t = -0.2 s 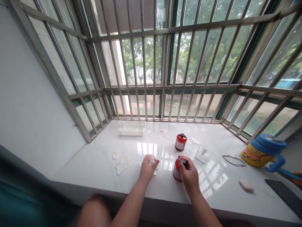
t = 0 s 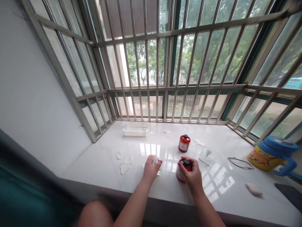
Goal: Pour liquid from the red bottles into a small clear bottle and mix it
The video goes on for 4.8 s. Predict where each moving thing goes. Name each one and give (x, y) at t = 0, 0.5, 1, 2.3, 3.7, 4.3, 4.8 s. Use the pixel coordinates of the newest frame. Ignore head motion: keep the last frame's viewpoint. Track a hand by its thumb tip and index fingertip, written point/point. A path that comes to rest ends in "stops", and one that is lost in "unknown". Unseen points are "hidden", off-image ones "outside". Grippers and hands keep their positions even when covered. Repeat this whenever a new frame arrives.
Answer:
small clear square bottle: (157, 164) (154, 172) (153, 172) stops
small black bottle cap: (187, 163) (186, 167) (184, 166) (184, 167) (185, 167) (185, 166) (211, 175)
left hand: (161, 160)/(159, 162) (158, 168)/(157, 168) (156, 168)/(155, 169) stops
right hand: (181, 163)/(185, 160) (179, 166)/(180, 163) (178, 168)/(181, 164) (179, 169)/(184, 166) (179, 168)/(182, 163) (181, 167)/(180, 163) (203, 169)/(210, 184)

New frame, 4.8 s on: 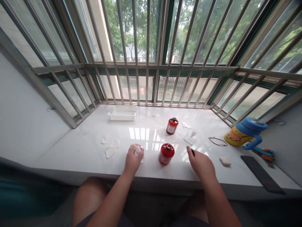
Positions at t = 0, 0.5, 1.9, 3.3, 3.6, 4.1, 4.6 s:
small clear square bottle: (139, 153) (139, 153) (140, 152) (139, 154) (139, 154) (152, 164) (181, 175)
small black bottle cap: (193, 153) (198, 160) (202, 160) stops
left hand: (142, 149)/(141, 151) (143, 149)/(142, 150) (144, 149)/(141, 144) (130, 150)/(127, 140) (144, 159)/(139, 146) (159, 179)/(150, 151) (178, 203)/(173, 153)
right hand: (187, 149)/(191, 160) (197, 148)/(200, 157) (160, 149)/(164, 143) (163, 151)/(167, 145) (163, 151)/(167, 144) (178, 170)/(173, 159) (192, 168)/(179, 160)

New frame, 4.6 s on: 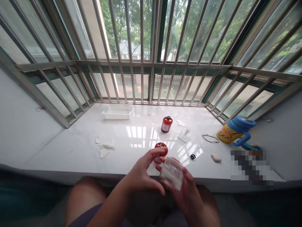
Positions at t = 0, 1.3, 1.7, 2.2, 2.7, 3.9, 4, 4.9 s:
small clear square bottle: (172, 173) (174, 153) (175, 152) (176, 151) stops
left hand: (166, 200)/(164, 152) (164, 164)/(157, 150) stops
right hand: (182, 166)/(171, 159) (175, 153)/(181, 148) (174, 153)/(181, 148) (172, 153)/(180, 147) (171, 153)/(180, 147) (170, 154)/(178, 146) stops

